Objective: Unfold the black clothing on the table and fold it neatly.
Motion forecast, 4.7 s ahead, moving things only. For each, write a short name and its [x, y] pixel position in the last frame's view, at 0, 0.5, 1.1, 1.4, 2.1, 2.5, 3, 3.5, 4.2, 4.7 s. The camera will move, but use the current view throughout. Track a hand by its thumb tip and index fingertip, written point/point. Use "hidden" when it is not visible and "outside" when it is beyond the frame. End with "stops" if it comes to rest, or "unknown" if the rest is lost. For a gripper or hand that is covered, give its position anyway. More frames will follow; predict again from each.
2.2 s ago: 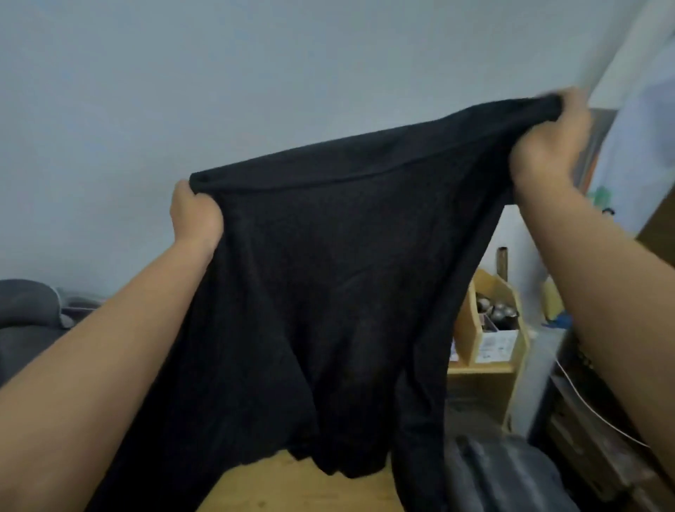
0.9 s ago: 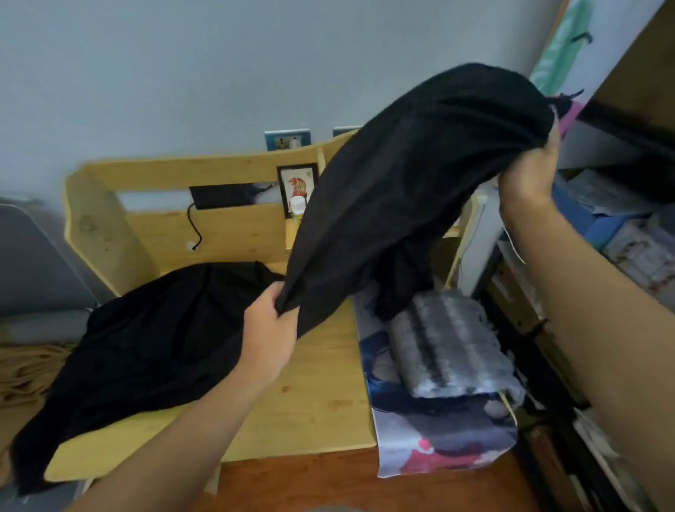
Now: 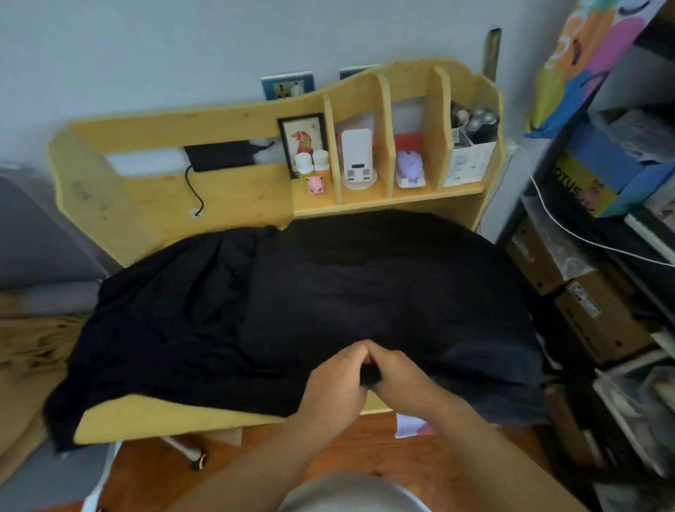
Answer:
large black cloth garment: [311, 311] [286, 332] [263, 325] [259, 328] [269, 330] [264, 331] [230, 321] [211, 329] [188, 310] [196, 299]
left hand: [357, 378]/[366, 360] [176, 442]/[191, 437] [181, 331]/[178, 314] [166, 331]/[158, 313] [216, 267]/[210, 254] [218, 308]/[213, 291] [81, 391]/[65, 394] [35, 434]/[49, 421] outside [80, 393]/[58, 381]
right hand: [371, 385]/[347, 361] [411, 405]/[403, 398] [313, 363]/[332, 338] [320, 346]/[340, 327] [304, 291]/[324, 273] [296, 304]/[309, 284] [231, 362]/[241, 339] [261, 347]/[270, 327] [152, 350]/[123, 331] [183, 364]/[174, 302]

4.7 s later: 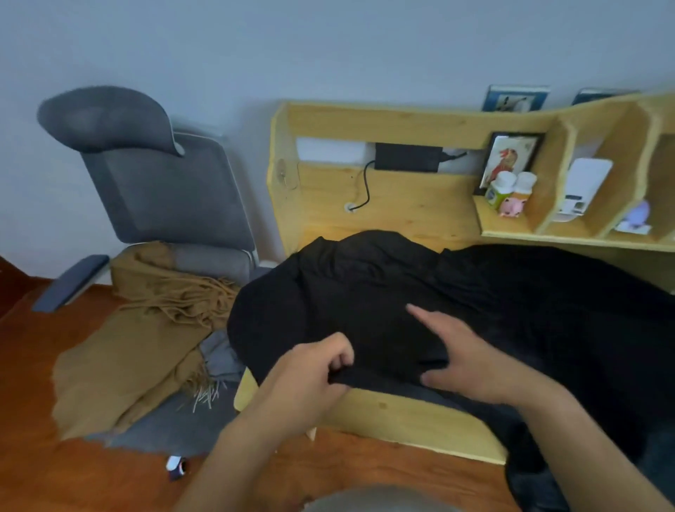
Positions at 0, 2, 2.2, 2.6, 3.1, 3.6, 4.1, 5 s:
large black cloth garment: [475, 317] [459, 344] [455, 348] [474, 333] [421, 341] [416, 338] [450, 321] [478, 354]
right hand: [429, 378]/[412, 308] [439, 426]/[464, 423] [389, 444]/[411, 430] [361, 360]/[345, 354] [403, 272]/[392, 269] [382, 270]/[381, 267] [416, 293]/[410, 299] [460, 456]/[436, 441]

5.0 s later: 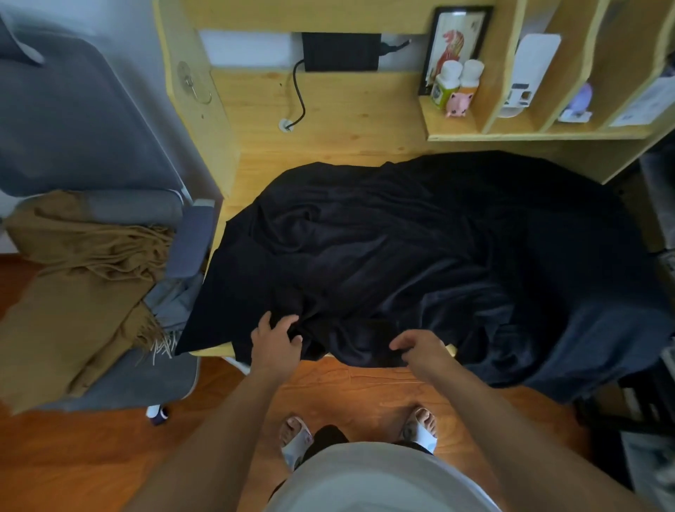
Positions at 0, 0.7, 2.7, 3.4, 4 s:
large black cloth garment: [427, 264] [413, 267] [374, 279] [378, 259] [415, 270]
left hand: [298, 334]/[295, 316] [260, 382]/[276, 371] [14, 258]/[16, 253] [212, 235]/[232, 219] [237, 253]/[240, 249]
right hand: [413, 357]/[390, 349] [294, 389]/[293, 380] [368, 423]/[354, 437] [219, 252]/[211, 262] [252, 255]/[244, 257]

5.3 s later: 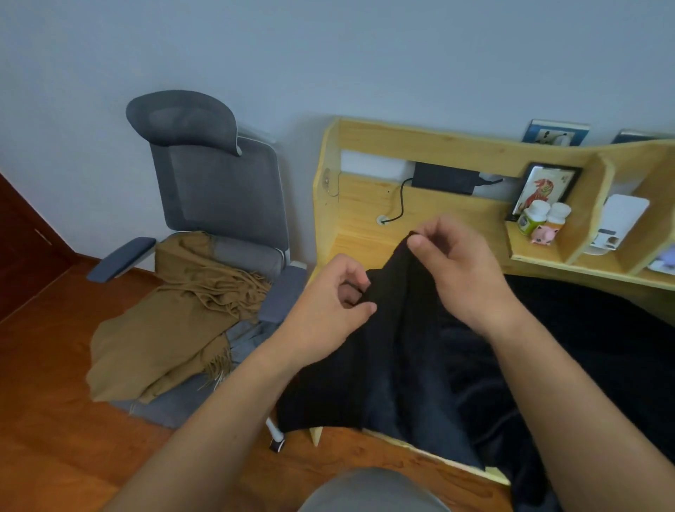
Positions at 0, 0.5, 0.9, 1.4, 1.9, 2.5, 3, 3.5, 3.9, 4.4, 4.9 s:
large black cloth garment: [469, 369] [496, 354] [500, 350] [500, 349] [507, 353] [474, 343] [460, 337] [441, 326] [396, 347] [393, 353] [397, 348]
left hand: [373, 305]/[365, 287] [404, 302]/[414, 286] [414, 269]/[412, 244] [406, 264]/[401, 284] [399, 275]/[395, 252] [372, 284]/[363, 297] [331, 320]/[331, 307] [223, 332]/[232, 332] [275, 273]/[265, 242] [213, 261]/[204, 261] [143, 167]/[147, 176]
right hand: [408, 239]/[407, 247] [428, 150]/[430, 161] [425, 147]/[424, 156] [424, 144]/[422, 155] [429, 142]/[428, 151] [402, 119]/[404, 128] [457, 93]/[448, 101] [445, 101]/[440, 106] [269, 232]/[271, 233] [269, 294]/[257, 284] [403, 285]/[398, 292]

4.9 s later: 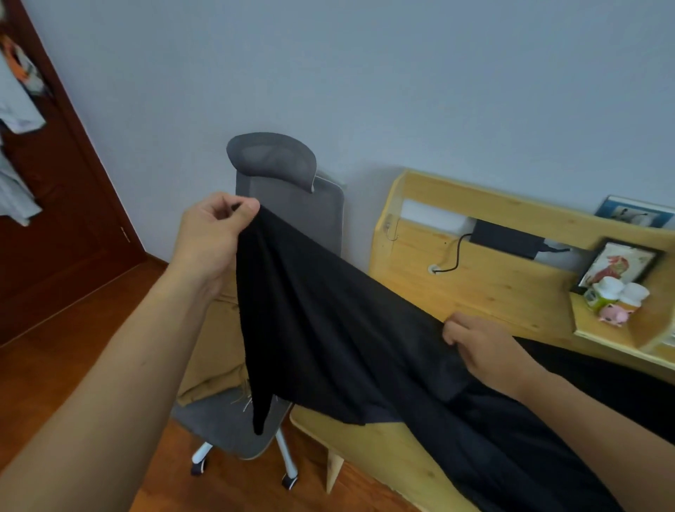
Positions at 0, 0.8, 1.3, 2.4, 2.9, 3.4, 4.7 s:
large black cloth garment: [454, 406] [480, 411] [524, 403] [554, 461] [549, 442] [544, 413] [599, 472]
left hand: [256, 203]/[259, 211] [314, 85]/[311, 93] [269, 205]/[266, 209] unknown
right hand: [459, 341]/[453, 347] [403, 419]/[404, 401] [575, 342]/[569, 343] [560, 494]/[560, 500] [660, 439]/[654, 445] [512, 333]/[504, 324] [588, 411]/[590, 418]

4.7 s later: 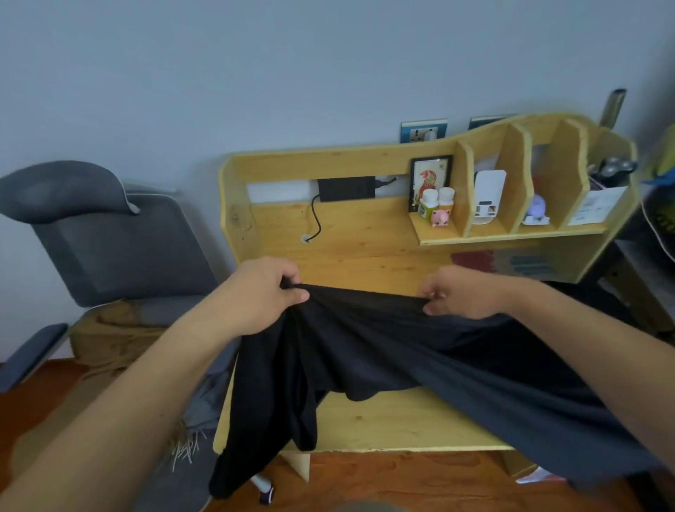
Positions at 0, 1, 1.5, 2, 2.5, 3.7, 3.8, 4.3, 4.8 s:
large black cloth garment: [432, 354] [468, 285] [502, 286] [459, 184] [379, 135] [471, 380] [480, 380] [479, 370] [473, 369]
left hand: [311, 291]/[296, 301] [322, 116]/[321, 129] [329, 70]/[320, 73] outside outside [439, 327]/[427, 319] [454, 331]/[445, 321] [455, 347]/[452, 337] [464, 336]/[449, 347]
right hand: [423, 308]/[426, 312] [523, 300]/[509, 285] [504, 342]/[529, 337] [567, 169]/[563, 186] outside/[501, 28] [432, 318]/[429, 327] [447, 319]/[446, 331] [462, 327]/[461, 335] [461, 326]/[453, 332]

